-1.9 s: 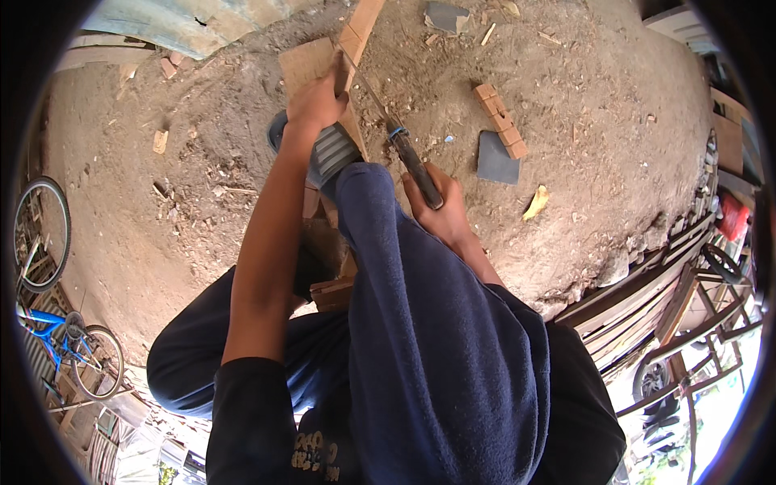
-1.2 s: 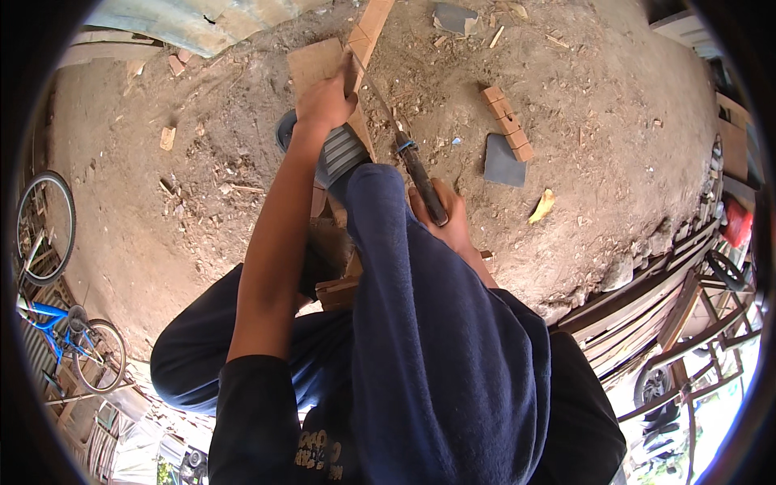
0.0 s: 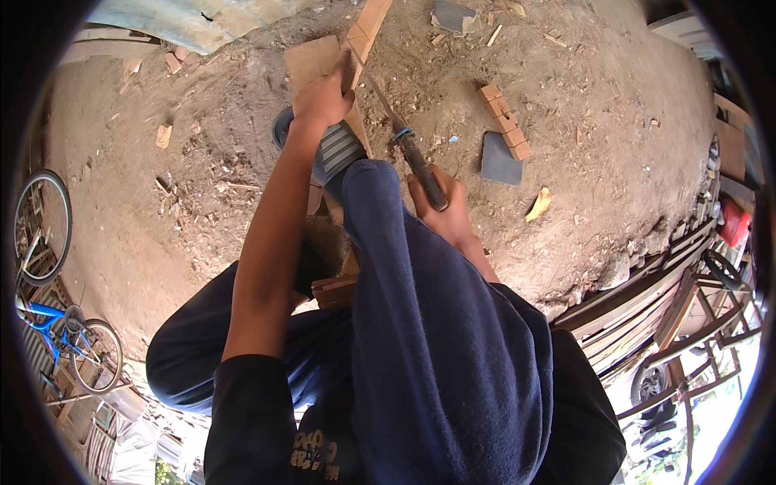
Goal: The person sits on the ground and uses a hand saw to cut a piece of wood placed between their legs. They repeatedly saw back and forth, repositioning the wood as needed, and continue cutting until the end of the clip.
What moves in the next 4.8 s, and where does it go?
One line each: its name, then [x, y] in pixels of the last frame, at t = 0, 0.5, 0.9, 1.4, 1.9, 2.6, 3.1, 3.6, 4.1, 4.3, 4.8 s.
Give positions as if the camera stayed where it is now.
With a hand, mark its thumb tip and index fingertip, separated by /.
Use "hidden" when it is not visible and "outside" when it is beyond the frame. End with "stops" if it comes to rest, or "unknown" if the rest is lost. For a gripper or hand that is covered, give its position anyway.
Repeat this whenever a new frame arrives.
hand saw with dark handle: [399, 126] [401, 130] [402, 128] [406, 136] [407, 137] [408, 147] [415, 155] [402, 141] [405, 132] [407, 142] [405, 129]
right hand: [413, 180]/[417, 186] [416, 183]/[422, 191] [416, 181]/[422, 190] [423, 194]/[430, 203] [422, 194]/[430, 206] [424, 205]/[434, 217] [428, 210]/[434, 219] [417, 198]/[424, 208] [421, 189]/[428, 199] [422, 200]/[430, 211] [420, 186]/[428, 198]

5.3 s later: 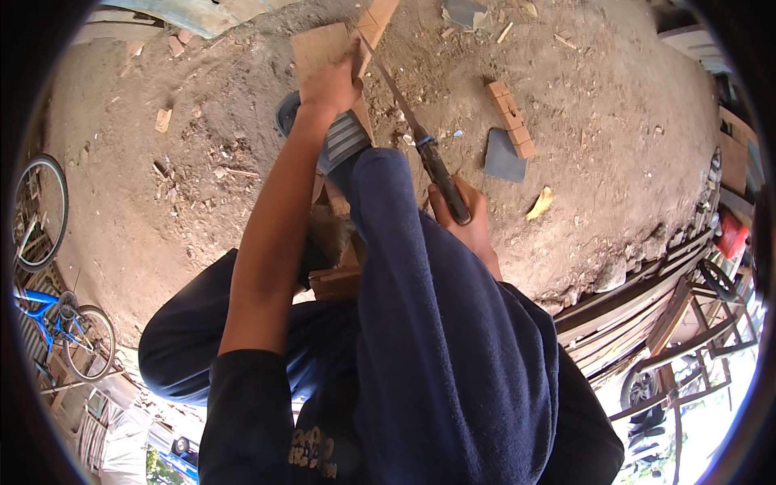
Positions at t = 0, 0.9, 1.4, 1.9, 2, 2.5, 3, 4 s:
right hand: [429, 188]/[436, 198] [418, 190]/[422, 199] [425, 186]/[429, 194] [439, 200]/[441, 210] [423, 181]/[427, 191] [428, 178]/[435, 190] [434, 188]/[438, 202] [428, 183]/[434, 193]

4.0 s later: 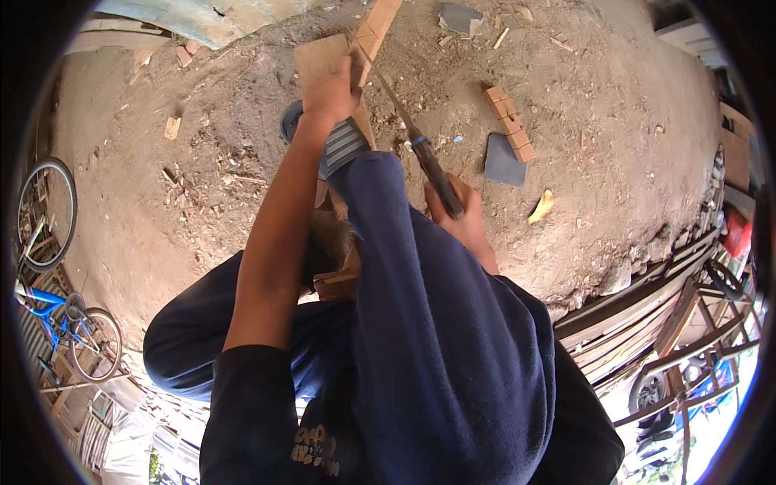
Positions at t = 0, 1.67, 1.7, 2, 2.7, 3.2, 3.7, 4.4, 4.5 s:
hand saw with dark handle: [413, 132] [417, 158] [420, 160] [419, 161] [426, 168] [411, 138] [423, 153] [407, 131] [425, 152]
left hand: [360, 87]/[345, 58] [357, 92]/[347, 59] [357, 92]/[347, 60] [355, 88]/[345, 54] [354, 95]/[347, 55] [348, 97]/[344, 57] [354, 99]/[349, 58] [347, 98]/[342, 59] [355, 96]/[352, 57]
right hand: [427, 185]/[433, 195] [437, 229]/[438, 224] [435, 226]/[436, 221] [435, 221]/[438, 224] [439, 224]/[442, 228] [427, 201]/[432, 210] [433, 206]/[437, 214] [423, 182]/[427, 192] [437, 204]/[440, 211]

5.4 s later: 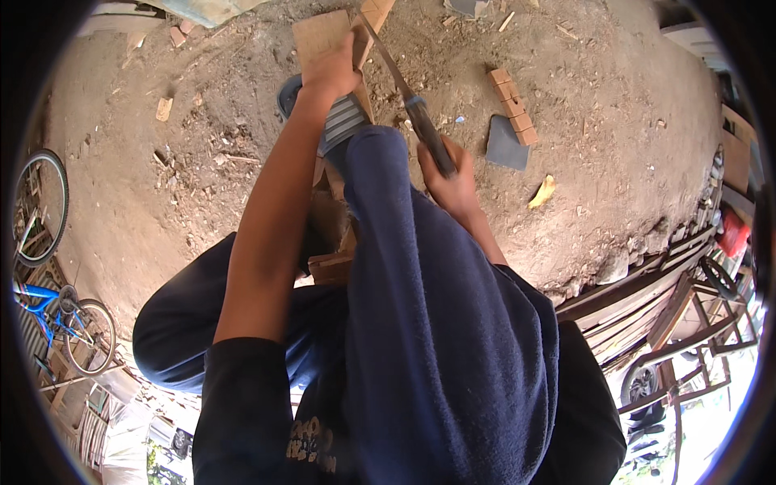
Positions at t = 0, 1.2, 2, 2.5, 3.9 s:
hand saw with dark handle: [409, 96] [409, 99] [412, 99] [400, 79] [414, 107]
right hand: [420, 151]/[427, 163] [423, 152]/[426, 162] [422, 155]/[425, 159] [411, 137]/[416, 145] [423, 154]/[428, 164]

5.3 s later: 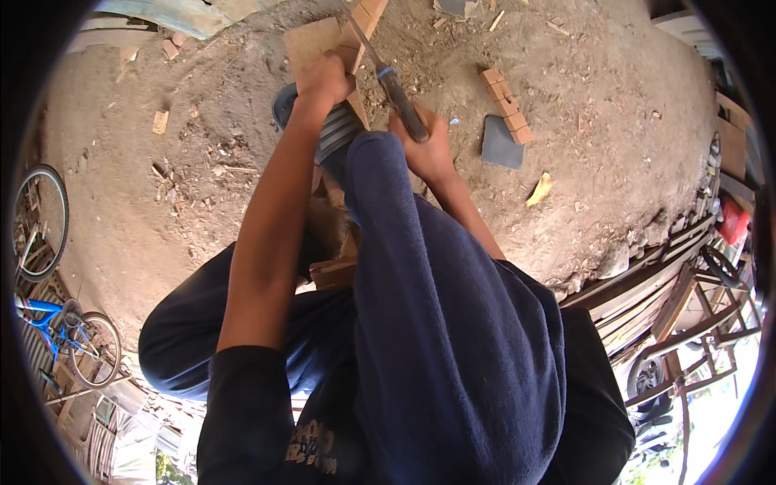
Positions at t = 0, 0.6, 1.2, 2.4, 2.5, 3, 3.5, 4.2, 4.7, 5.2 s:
hand saw with dark handle: [382, 68] [402, 108] [390, 89] [394, 93] [415, 119] [393, 77] [410, 83] [395, 91] [391, 91] [396, 96]
long wooden plank with saw cuts: [355, 35] [356, 34] [355, 34] [355, 37] [363, 38] [349, 53] [355, 53] [362, 62] [359, 57] [355, 61]
left hand: [348, 80]/[331, 67] [351, 76]/[332, 65] [348, 82]/[335, 72] [349, 78]/[328, 60] [356, 76]/[335, 58] [284, 107]/[261, 84] [330, 179]/[322, 165] [326, 186]/[327, 173] [316, 151]/[314, 159] [318, 149]/[316, 160]
right hand: [395, 118]/[399, 127] [414, 161]/[419, 168] [404, 146]/[409, 153] [410, 150]/[415, 159] [427, 172]/[429, 178] [403, 141]/[414, 140] [424, 138]/[426, 151] [410, 135]/[415, 144] [399, 141]/[404, 142] [410, 148]/[414, 153]

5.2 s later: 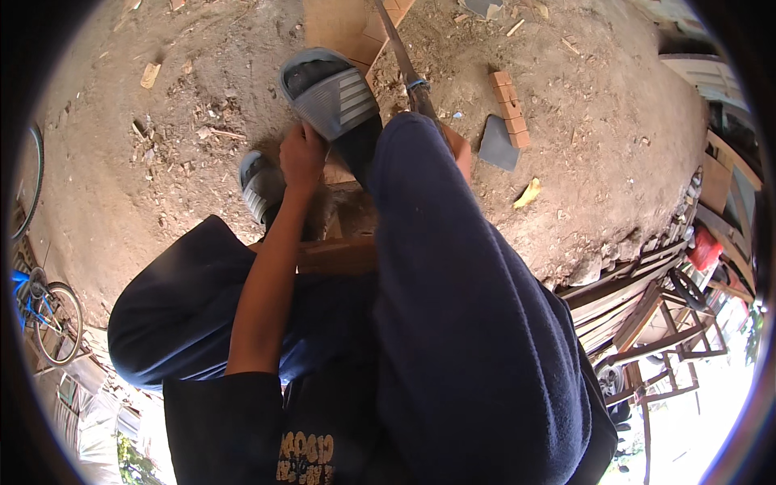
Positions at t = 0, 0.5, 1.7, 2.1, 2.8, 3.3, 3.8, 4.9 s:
hand saw with dark handle: [415, 80] [411, 71] [412, 91] [414, 96] [408, 87] [419, 109] [413, 96] [419, 108]
long wooden plank with saw cuts: [370, 40] [369, 40] [385, 28] [383, 33] [378, 33] [377, 34] [374, 34] [381, 29]
right hand: [421, 134]/[423, 140] [417, 124]/[417, 134] [413, 144]/[417, 158] [417, 153]/[418, 162] [411, 146]/[412, 159] [421, 162]/[422, 171] [413, 153]/[417, 167] [421, 166]/[422, 177]

